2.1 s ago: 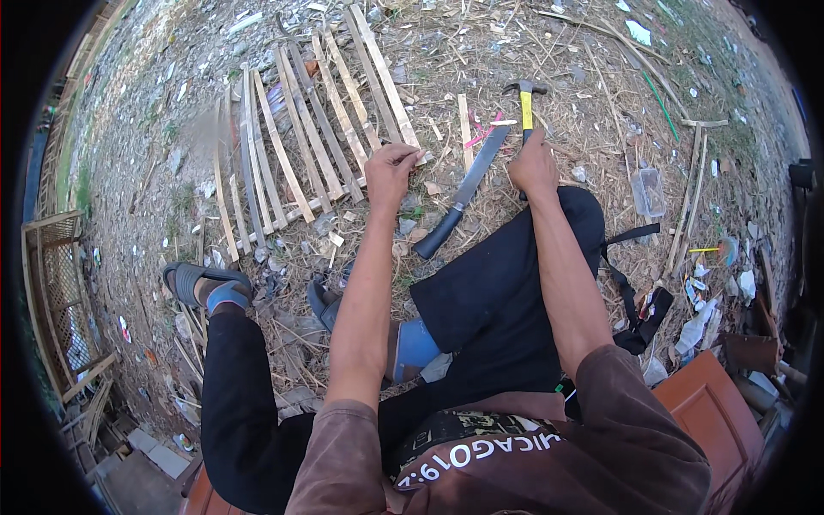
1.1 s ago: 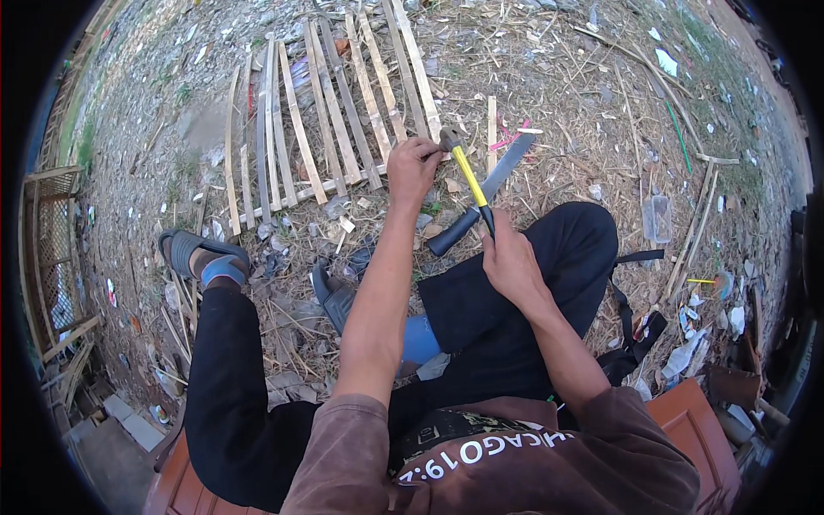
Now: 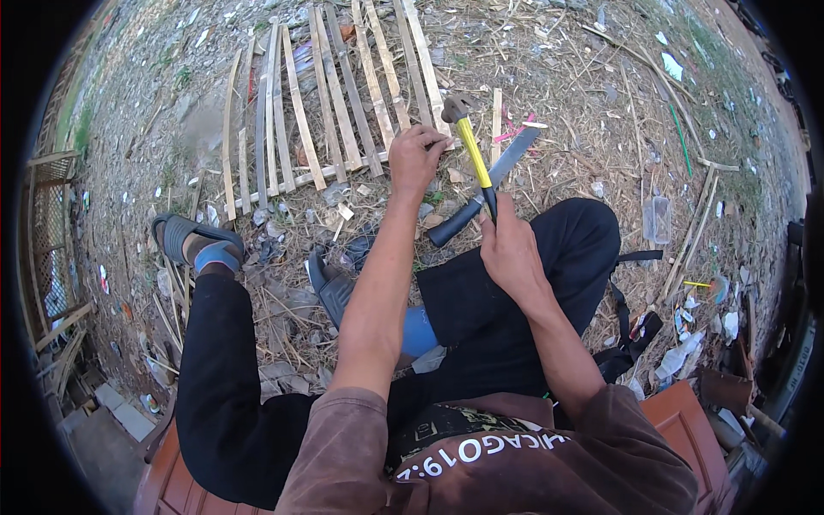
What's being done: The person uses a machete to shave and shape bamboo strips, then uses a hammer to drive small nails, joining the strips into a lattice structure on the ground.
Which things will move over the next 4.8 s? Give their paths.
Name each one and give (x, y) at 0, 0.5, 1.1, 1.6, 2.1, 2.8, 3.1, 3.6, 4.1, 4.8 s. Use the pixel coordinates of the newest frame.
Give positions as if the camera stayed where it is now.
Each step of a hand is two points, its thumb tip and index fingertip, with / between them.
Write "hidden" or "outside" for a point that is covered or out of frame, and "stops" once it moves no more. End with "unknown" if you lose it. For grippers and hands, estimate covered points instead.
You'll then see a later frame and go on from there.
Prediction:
claw hammer with yellow and black handle: (474, 154) (472, 161) (507, 143) (501, 151) (502, 145) (495, 138) (502, 135) (499, 114) (493, 128) (494, 128)
left hand: (449, 141)/(443, 139) (448, 142)/(444, 139) (460, 149)/(447, 129) (457, 151)/(443, 134) (456, 152)/(443, 119) (457, 152)/(435, 109) (458, 151)/(438, 105) (456, 151)/(433, 107) stops
right hand: (487, 219)/(495, 207) (485, 220)/(493, 206) (534, 200)/(538, 183) (537, 172)/(532, 155) (535, 168)/(531, 154) (533, 161)/(529, 148) (539, 154)/(534, 146) (533, 146)/(532, 140) (532, 142)/(538, 145) (528, 141)/(539, 148)

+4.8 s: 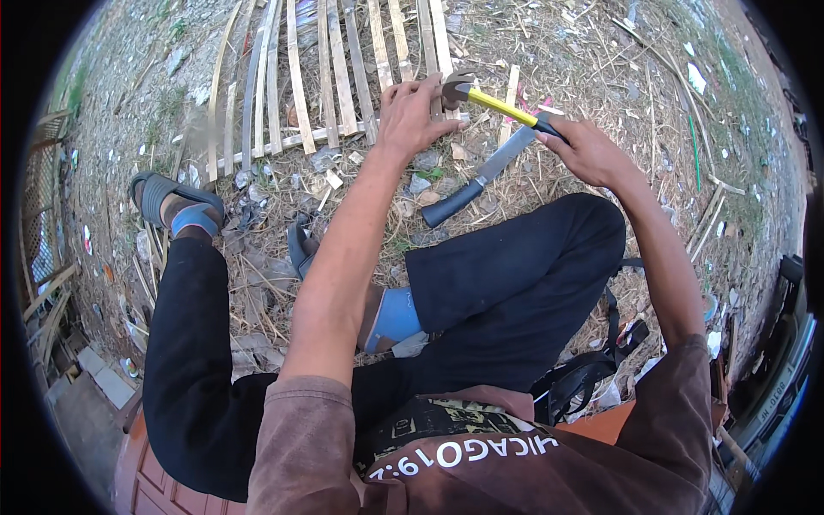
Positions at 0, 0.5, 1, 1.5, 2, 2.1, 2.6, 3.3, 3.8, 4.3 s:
claw hammer with yellow and black handle: (502, 107) (505, 89) (492, 106) (502, 119) (519, 96) (525, 87) (536, 74) (530, 76) (526, 77) (518, 81)
left hand: (459, 127)/(440, 82) (456, 128)/(439, 88) (456, 131)/(437, 87) (460, 126)/(440, 80) (460, 127)/(443, 84) (458, 128)/(445, 89) (455, 128)/(446, 87) (454, 125)/(440, 110) (453, 125)/(442, 112) (442, 123)/(437, 111)

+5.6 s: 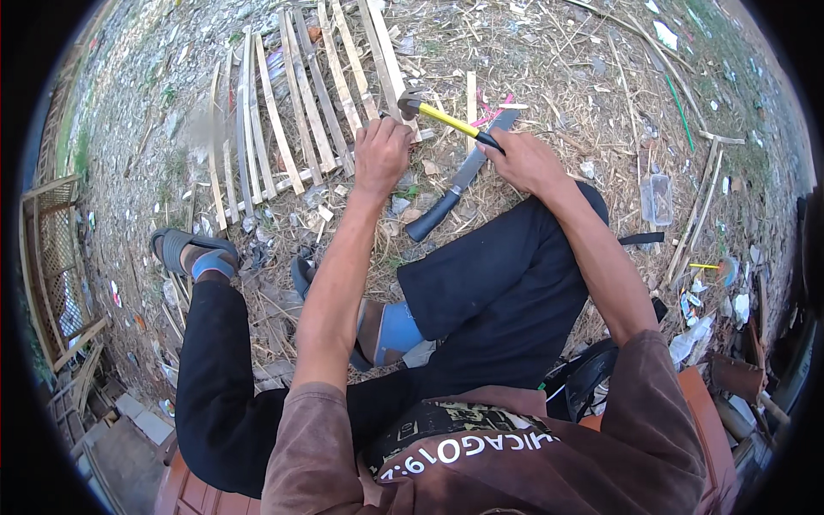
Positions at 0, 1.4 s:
claw hammer with yellow and black handle: (449, 120) (474, 90)
left hand: (411, 135)/(407, 131) (347, 123)/(339, 122)
right hand: (486, 149)/(496, 147) (495, 120)/(507, 128)

